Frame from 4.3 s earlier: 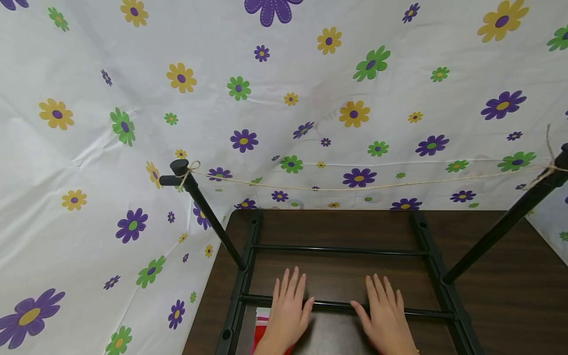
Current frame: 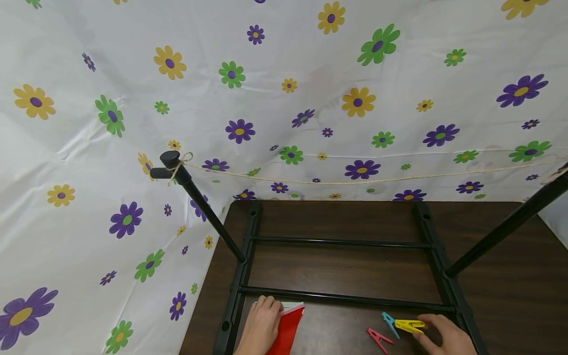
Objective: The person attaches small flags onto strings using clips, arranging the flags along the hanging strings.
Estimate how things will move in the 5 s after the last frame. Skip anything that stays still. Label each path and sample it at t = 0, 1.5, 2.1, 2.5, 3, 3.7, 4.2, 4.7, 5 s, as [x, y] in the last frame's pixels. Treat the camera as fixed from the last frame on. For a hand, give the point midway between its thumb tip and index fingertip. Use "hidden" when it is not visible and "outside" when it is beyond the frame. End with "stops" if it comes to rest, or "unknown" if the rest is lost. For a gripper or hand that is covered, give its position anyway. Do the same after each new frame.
red flag with white top strip: [284, 331] [294, 322] [298, 327] hidden hidden hidden hidden hidden hidden
yellow clothespin: [409, 325] [413, 320] [417, 319] [420, 317] [426, 313] [430, 310] [433, 306] [436, 303] [438, 301]
left hand: [286, 317] [295, 306] [298, 305] [300, 304] [301, 302] [302, 300] [306, 300] [306, 296] [304, 294]
right hand: [422, 331] [425, 326] [429, 323] [432, 322] [438, 319] [443, 314] [445, 308] [449, 305] [453, 306]

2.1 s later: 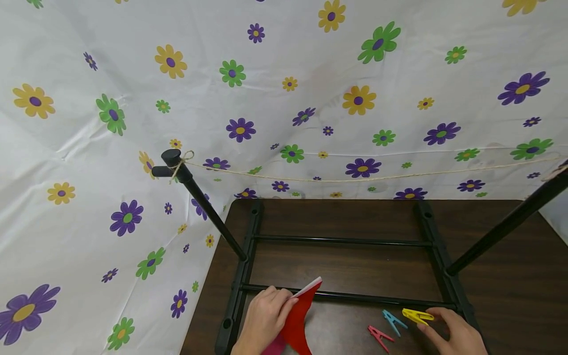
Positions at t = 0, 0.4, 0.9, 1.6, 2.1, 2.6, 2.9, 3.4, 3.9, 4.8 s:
red flag with white top strip: [296, 318] [298, 315] [299, 310] [301, 305] [304, 304] [304, 300] [304, 296] [307, 296] [311, 291] [318, 277]
yellow clothespin: [417, 317] [421, 315] [426, 311] [431, 308] [434, 304] [437, 301] [439, 299] [444, 295] [450, 294] [456, 288]
left hand: [299, 303] [301, 302] [302, 300] [303, 298] [306, 298] [306, 294] [305, 292] [309, 290] [313, 286] [317, 277]
right hand: [430, 321] [433, 320] [438, 317] [444, 312] [446, 306] [449, 303] [454, 304] [463, 302] [469, 302] [473, 293]

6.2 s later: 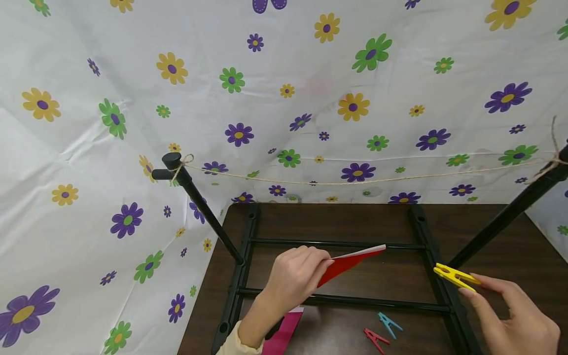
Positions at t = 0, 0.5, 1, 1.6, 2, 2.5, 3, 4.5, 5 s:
red flag with white top strip: [340, 265] [343, 257] [348, 252] [354, 243] [358, 243] [367, 235] [378, 226] [397, 214] [401, 209]
yellow clothespin: [455, 277] [459, 274] [462, 270] [467, 268] [470, 264] [471, 258] [481, 243] [496, 207] [500, 197]
left hand: [337, 263] [339, 255] [343, 248] [349, 243] [352, 242] [361, 234] [369, 224] [388, 207] [392, 200]

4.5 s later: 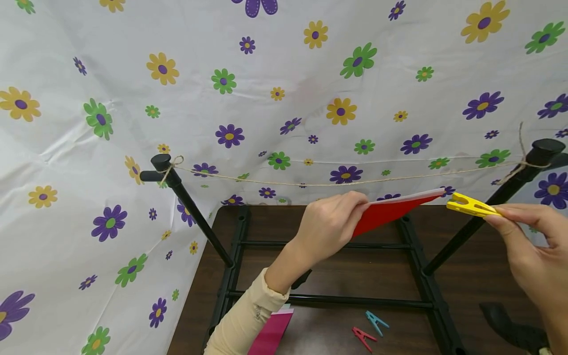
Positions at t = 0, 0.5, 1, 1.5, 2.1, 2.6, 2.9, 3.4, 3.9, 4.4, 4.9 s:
red flag with white top strip: [382, 214] [385, 209] [386, 204] [385, 202] [389, 197] [391, 197] [391, 199] [389, 197] [394, 196] [395, 197] [400, 198]
yellow clothespin: [471, 206] [475, 196] [475, 184] [476, 181] [471, 174] [469, 174] [467, 176] [469, 177] [474, 172] [472, 173] [468, 176]
left hand: [373, 207] [376, 201] [381, 195] [384, 191] [387, 185] [389, 184] [389, 184] [386, 181] [391, 180] [393, 182] [398, 184]
right hand: [505, 212] [509, 202] [507, 187] [509, 180] [500, 170] [498, 168] [497, 171] [499, 173] [506, 167] [502, 167] [497, 170]

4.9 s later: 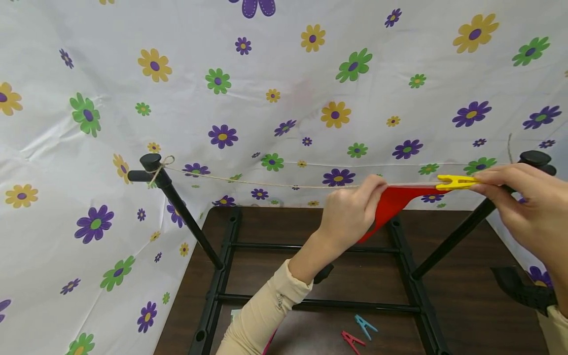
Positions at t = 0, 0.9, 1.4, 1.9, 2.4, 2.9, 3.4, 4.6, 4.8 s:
red flag with white top strip: [392, 202] [394, 200] [395, 200] [398, 203] [404, 203] stops
yellow clothespin: [458, 182] [459, 178] [460, 178] [458, 177] [447, 183] stops
left hand: [391, 189] [393, 187] [393, 184] [383, 181] [370, 193] [344, 220] [315, 234] [271, 304] [268, 309]
right hand: [486, 177] [485, 177] [483, 169] [482, 164] [494, 174] [475, 211] [444, 231] [375, 312] [375, 320]

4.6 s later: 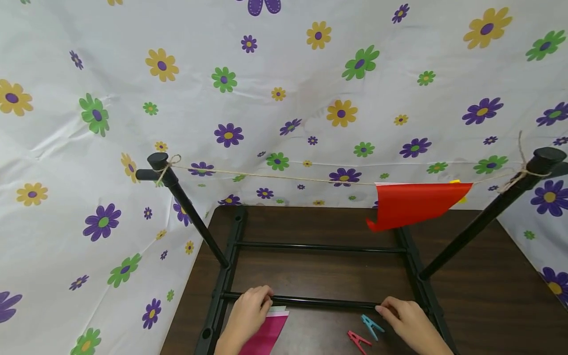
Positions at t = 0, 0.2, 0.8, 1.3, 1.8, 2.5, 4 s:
left hand: [276, 303] [273, 308] [274, 317] [276, 322] [276, 324] [276, 327] [270, 323]
right hand: [382, 313] [382, 321] [384, 337] [378, 339] stops

